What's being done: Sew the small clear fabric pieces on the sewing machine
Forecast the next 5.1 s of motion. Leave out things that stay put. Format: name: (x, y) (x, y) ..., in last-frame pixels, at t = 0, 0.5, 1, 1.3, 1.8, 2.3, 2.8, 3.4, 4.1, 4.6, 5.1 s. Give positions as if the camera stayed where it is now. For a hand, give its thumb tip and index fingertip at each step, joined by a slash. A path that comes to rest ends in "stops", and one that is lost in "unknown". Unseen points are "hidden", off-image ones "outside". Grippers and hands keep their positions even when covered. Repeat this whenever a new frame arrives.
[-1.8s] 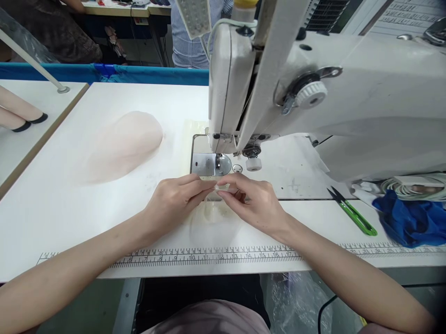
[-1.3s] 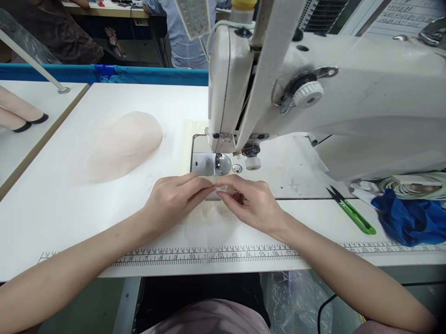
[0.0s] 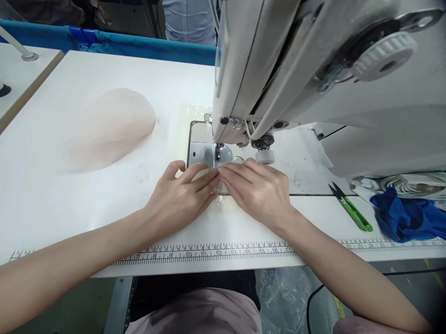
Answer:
sheer clear fabric piece: (219, 193) (219, 181) (221, 179) (221, 178) (220, 178) (223, 175) (225, 163) (226, 165) (221, 180) (220, 177) (218, 175)
left hand: (215, 188)/(223, 178) (215, 183)/(221, 171) (216, 183)/(222, 170) (216, 182)/(223, 168) (217, 181)/(221, 168) (219, 173)/(219, 173) (220, 159)/(221, 171) (219, 159)/(219, 173) (209, 191)/(221, 180) (210, 188)/(222, 177) (212, 182)/(223, 171)
right hand: (230, 174)/(222, 170) (226, 171)/(224, 165) (228, 169)/(224, 162) (228, 169)/(223, 157) (227, 177)/(226, 168) (231, 174)/(232, 173) (234, 163)/(230, 161) (227, 167)/(228, 164) (233, 183)/(225, 187) (235, 179)/(223, 182) (229, 175)/(221, 167)

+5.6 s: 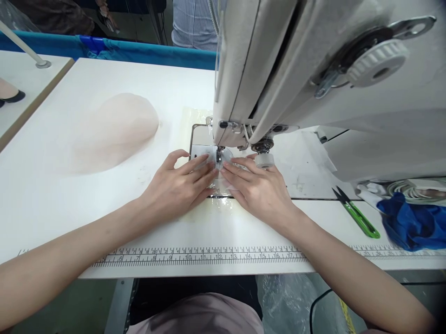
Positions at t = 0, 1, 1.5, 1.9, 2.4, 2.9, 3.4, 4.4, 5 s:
sheer clear fabric piece: (219, 176) (219, 173) (220, 170) (216, 174) (221, 168) stops
left hand: (212, 185)/(222, 174) (216, 181)/(221, 166) (216, 182)/(223, 167) (202, 167)/(204, 157) (210, 175)/(219, 165) (218, 187)/(221, 168) (218, 188)/(223, 168) (211, 181)/(220, 171) (211, 187)/(221, 175)
right hand: (229, 179)/(222, 171) (230, 174)/(223, 163) (221, 179)/(225, 162) (246, 165)/(241, 169) (234, 179)/(220, 179) (241, 174)/(224, 168) (243, 175)/(223, 166) (230, 173)/(225, 179) (223, 186)/(221, 178)

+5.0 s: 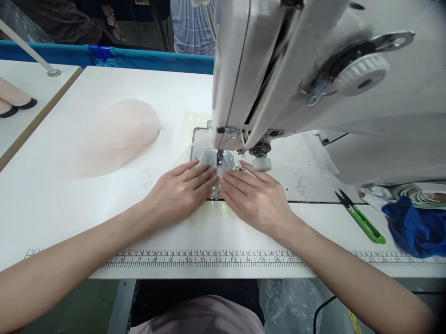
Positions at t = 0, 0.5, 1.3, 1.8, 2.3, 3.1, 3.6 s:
sheer clear fabric piece: (218, 171) (218, 167) (216, 163) (213, 161) (184, 172) (106, 126) (124, 133)
left hand: (211, 190)/(221, 178) (212, 185)/(221, 172) (214, 190)/(219, 173) (207, 171)/(210, 159) (167, 167)/(171, 183) (98, 87)/(105, 96) (113, 98)/(120, 102)
right hand: (223, 189)/(221, 181) (223, 184)/(222, 175) (224, 179)/(220, 171) (228, 176)/(224, 169) (205, 191)/(193, 159) (138, 108)/(140, 114) (161, 121)/(153, 116)

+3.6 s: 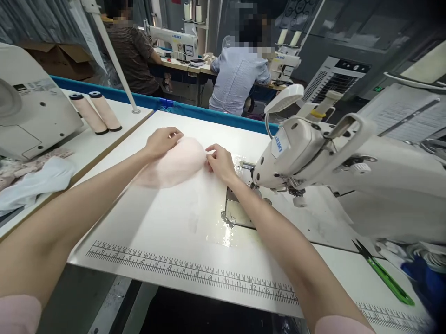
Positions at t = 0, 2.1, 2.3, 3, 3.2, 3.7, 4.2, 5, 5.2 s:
sheer clear fabric piece: hidden (314, 216) (314, 211) outside outside outside (359, 332) (254, 276) (249, 268)
left hand: (182, 136)/(182, 138) (233, 240)/(263, 229) (285, 259)/(305, 243) unknown
right hand: (211, 156)/(205, 151) (324, 212)/(315, 207) (332, 204)/(319, 201) outside (420, 298)/(410, 316) (372, 278)/(383, 316) (371, 268)/(371, 305) (268, 240)/(258, 234) (258, 234)/(258, 231)

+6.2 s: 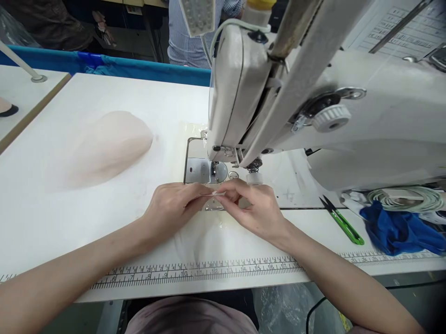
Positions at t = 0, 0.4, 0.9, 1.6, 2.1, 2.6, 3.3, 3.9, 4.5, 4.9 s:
sheer clear fabric piece: (208, 223) (207, 223) (208, 225) (207, 233) (211, 238) (211, 244) (206, 216) (212, 211) (214, 204) (214, 201)
left hand: (209, 193)/(208, 195) (212, 194)/(210, 194) (211, 195)/(206, 200) (209, 198)/(217, 190) (209, 207)/(213, 206) (213, 214)/(213, 211) (205, 199)/(206, 184) (209, 202)/(216, 190) (211, 198)/(217, 183) (213, 199)/(217, 183)
right hand: (219, 197)/(216, 194) (219, 198)/(217, 193) (220, 200)/(216, 198) (222, 205)/(218, 208) (223, 214)/(223, 216) (223, 221)/(228, 229) (216, 189)/(213, 193) (224, 185)/(221, 178) stops

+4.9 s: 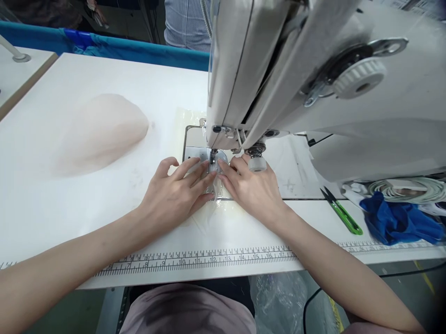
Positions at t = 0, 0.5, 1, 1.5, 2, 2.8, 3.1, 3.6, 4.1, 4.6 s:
sheer clear fabric piece: (213, 191) (215, 189) (211, 196) (220, 179) (221, 185) (216, 179) (215, 176) (220, 171) (213, 184) (214, 181)
left hand: (212, 188)/(216, 173) (212, 184)/(216, 168) (203, 209)/(203, 199) (203, 180)/(209, 179) (209, 186)/(209, 194) (205, 182)/(215, 174) (203, 178)/(212, 172) (208, 171)/(209, 176) (208, 186)/(210, 189) (200, 188)/(213, 182)
right hand: (223, 173)/(222, 165) (224, 170)/(222, 156) (226, 217)/(226, 211) (227, 183)/(225, 178) (228, 183)/(222, 185) (232, 179)/(218, 179) (228, 177)/(216, 169) (223, 166)/(224, 168) (221, 186)/(218, 188) (227, 183)/(219, 187)

